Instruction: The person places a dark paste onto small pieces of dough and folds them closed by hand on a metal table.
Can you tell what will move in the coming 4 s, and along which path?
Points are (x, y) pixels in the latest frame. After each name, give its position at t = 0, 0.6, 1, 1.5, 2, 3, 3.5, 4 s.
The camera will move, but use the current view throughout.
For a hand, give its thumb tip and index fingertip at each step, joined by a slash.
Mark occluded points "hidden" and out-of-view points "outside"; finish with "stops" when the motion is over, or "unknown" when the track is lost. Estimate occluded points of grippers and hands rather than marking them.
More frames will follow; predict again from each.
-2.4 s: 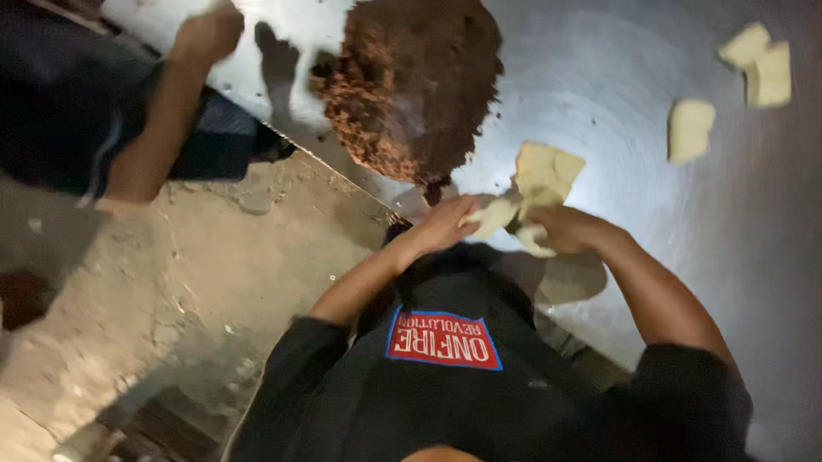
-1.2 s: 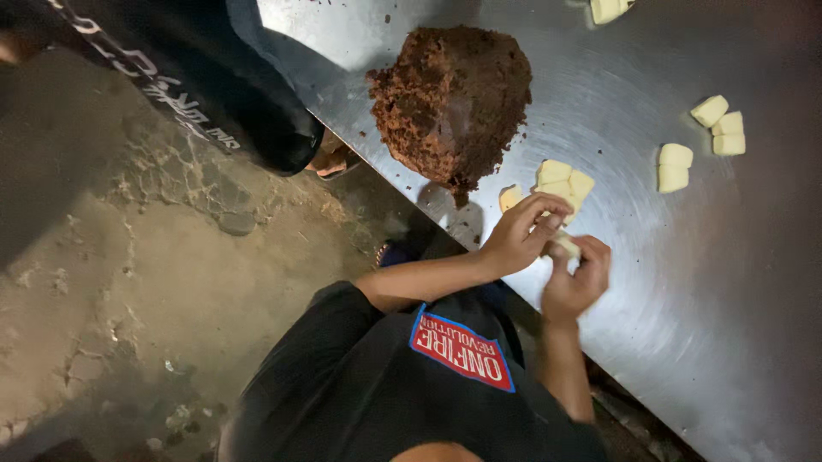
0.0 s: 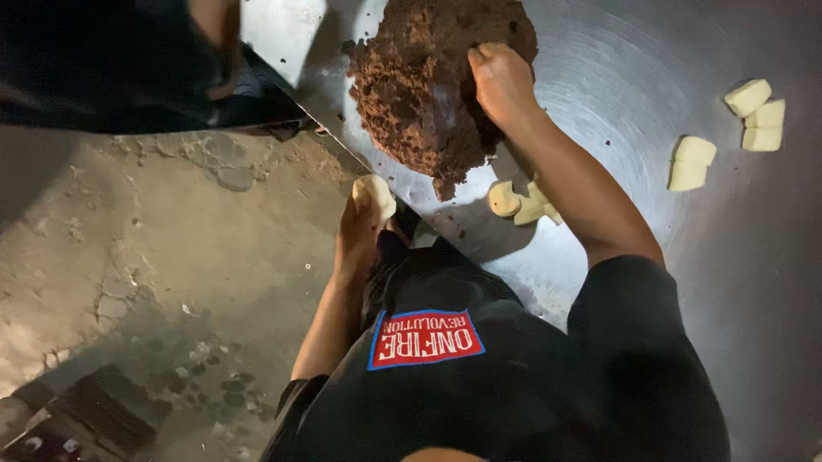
pale dough piece: (374, 198) (434, 164) (449, 172) (445, 190) (464, 237) (492, 292) (505, 267) (568, 261)
left hand: (368, 194)/(377, 189) (399, 154)/(436, 146) (437, 172)/(447, 155) (407, 175)/(450, 171) (454, 247)/(457, 207) (473, 256)/(481, 254) (500, 194)/(513, 233) (544, 222)/(541, 235)
right hand: (483, 70)/(474, 49) (497, 159)/(491, 152) (492, 191)/(486, 176) (446, 226)/(443, 213) (470, 259)/(496, 234) (498, 301)/(517, 275) (510, 291)/(528, 271) (578, 263)/(581, 259)

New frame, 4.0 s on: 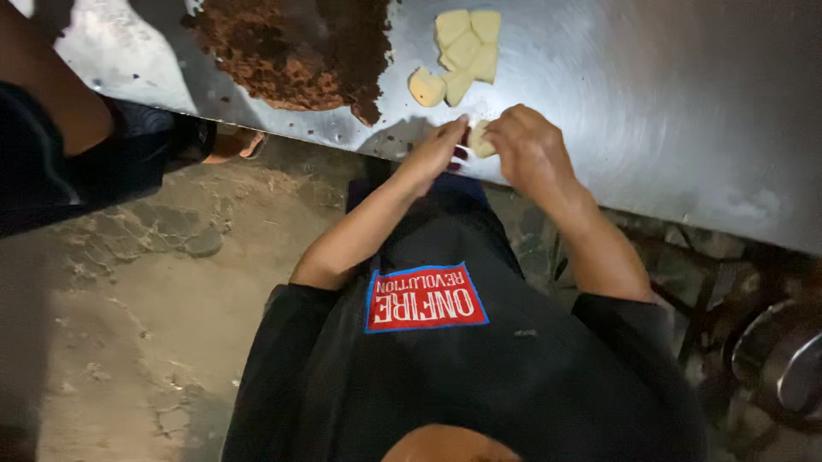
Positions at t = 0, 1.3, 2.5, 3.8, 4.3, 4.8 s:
pale dough piece: (426, 87) hidden (261, 153) (247, 145) (280, 99) (286, 113)
left hand: (456, 117)/(464, 132) (426, 105)/(420, 97) (222, 149)/(262, 151) (208, 148)/(239, 121) (253, 96)/(276, 69) (251, 112)/(275, 83)
right hand: (492, 136)/(491, 130) (493, 120)/(500, 87) (253, 147)/(265, 141) outside (294, 115)/(279, 99) (290, 94)/(291, 88)

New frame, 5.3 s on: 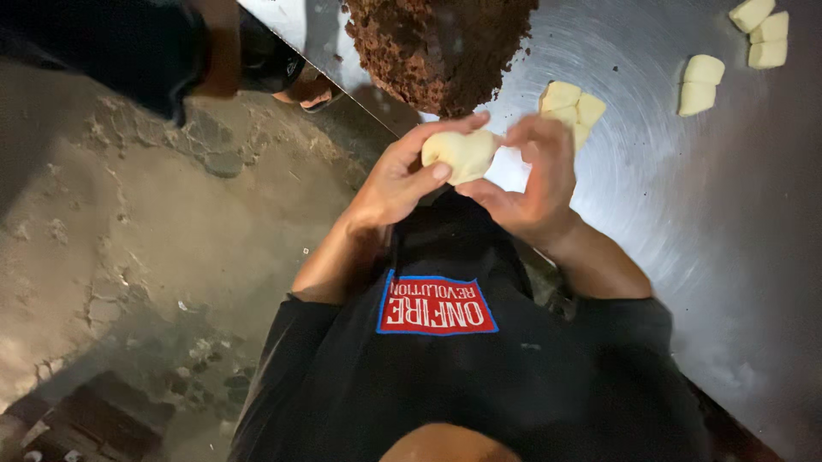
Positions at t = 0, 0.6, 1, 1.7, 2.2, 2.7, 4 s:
pale dough piece: (460, 154) (502, 118) (479, 193) (486, 190) (529, 187) (563, 188) (508, 178)
pale dough piece: (542, 150) (542, 150) (542, 150) (542, 150) (542, 150) (542, 150) (471, 215)
left hand: (449, 160)/(465, 125) (465, 187)/(458, 113) (460, 187)/(466, 169) (462, 111)/(489, 138) (530, 149)/(537, 176) (466, 165)/(459, 155) (463, 224)/(462, 209)
right hand: (464, 180)/(489, 153) (498, 146)/(515, 133) (487, 211)/(500, 177) (496, 214)/(512, 180) (557, 192)/(558, 186) (582, 145)/(604, 125) (513, 190)/(508, 168)

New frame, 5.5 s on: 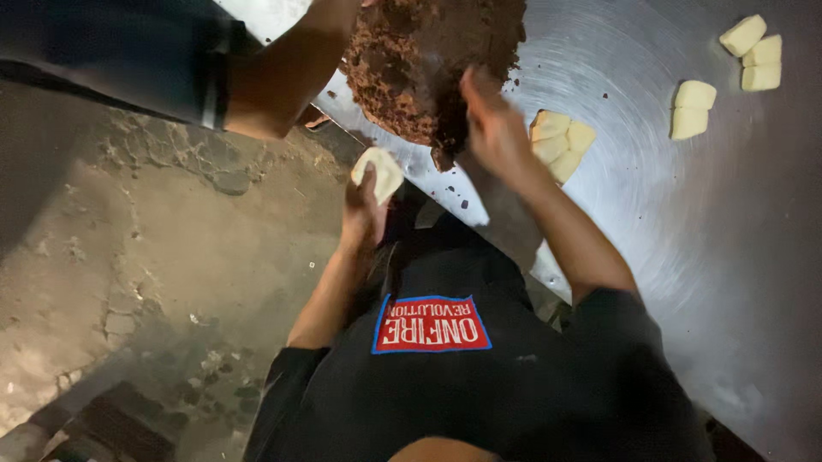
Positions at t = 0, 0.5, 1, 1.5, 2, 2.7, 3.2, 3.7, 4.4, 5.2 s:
pale dough piece: (378, 173) (389, 182) (447, 138) (459, 141) (449, 125) (460, 149) (481, 131) (472, 204) (480, 216) (541, 191)
left hand: (372, 165)/(382, 157) (373, 175)/(390, 160) (416, 118)/(451, 106) (426, 129)/(460, 122) (422, 130)/(436, 115) (448, 160)/(427, 155) (458, 217)/(451, 148) (448, 193)/(453, 183) (448, 147)/(483, 151) (457, 180)/(440, 160)
right hand: (471, 119)/(463, 85) (511, 64)/(509, 56) (465, 152)/(468, 140) (490, 140)/(485, 146) (449, 161)/(456, 136) (462, 165)/(489, 143) (471, 163)/(490, 141) (480, 220)/(495, 199) (488, 231)/(499, 200) (561, 159)/(568, 148)

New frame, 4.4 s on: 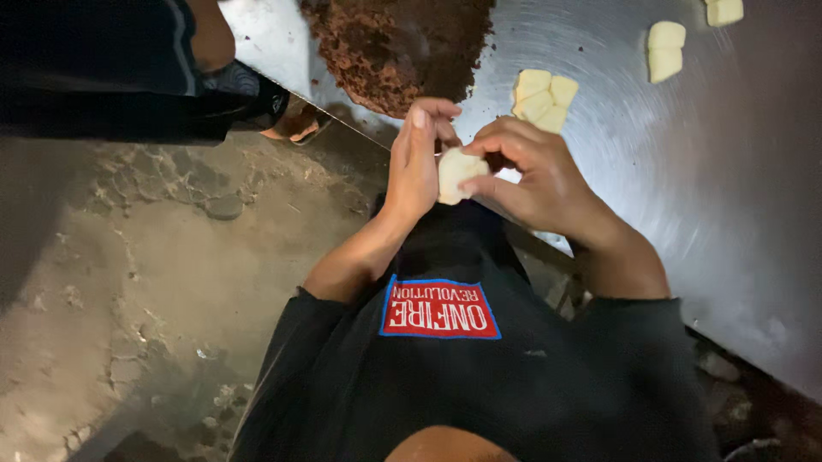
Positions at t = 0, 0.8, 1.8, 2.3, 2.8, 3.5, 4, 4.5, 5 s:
pale dough piece: (460, 175) (525, 158) (513, 164) hidden hidden hidden hidden hidden hidden
pale dough piece: (551, 119) (551, 119) (551, 119) (551, 119) (528, 129) (549, 143) (452, 87) (362, 135) (354, 112)
left hand: (419, 109)/(456, 112) (441, 157)/(423, 142) (440, 162)/(412, 131) (438, 146)/(434, 124) (523, 139)/(527, 114) (542, 117)/(550, 124) (404, 90)/(426, 87) (345, 131)/(354, 123) (331, 113)/(348, 102)
right hand: (467, 183)/(474, 151) (541, 124)/(547, 112) (523, 157)/(514, 130) (456, 99)/(457, 64) (518, 139)/(529, 134) (539, 155)/(550, 148) (454, 111)/(455, 101) (419, 8)/outside outside

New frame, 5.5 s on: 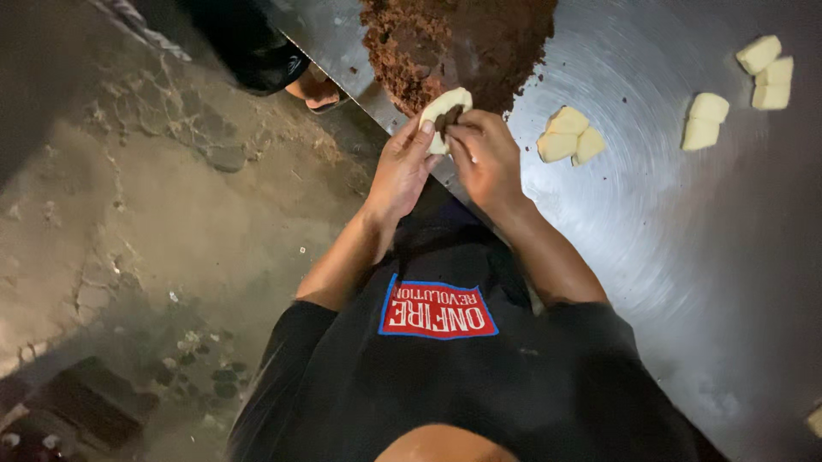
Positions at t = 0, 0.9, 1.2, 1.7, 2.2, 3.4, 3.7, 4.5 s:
pale dough piece: (446, 118) (428, 125) (452, 149) (459, 134) (463, 183) (478, 170) (528, 182) (546, 190)
left hand: (423, 125)/(438, 109) (399, 132)/(429, 127) (440, 153)/(440, 133) (458, 176)/(428, 125) (442, 171)/(437, 144) (485, 128)/(502, 156) (511, 163)/(513, 171) (476, 189)/(472, 174)
right hand: (456, 140)/(458, 128) (446, 141)/(443, 131) (455, 177)/(454, 165) (457, 156)/(471, 148) (476, 202)/(479, 177) (494, 189)/(498, 171) (544, 190)/(543, 185) (530, 141)/(550, 113)

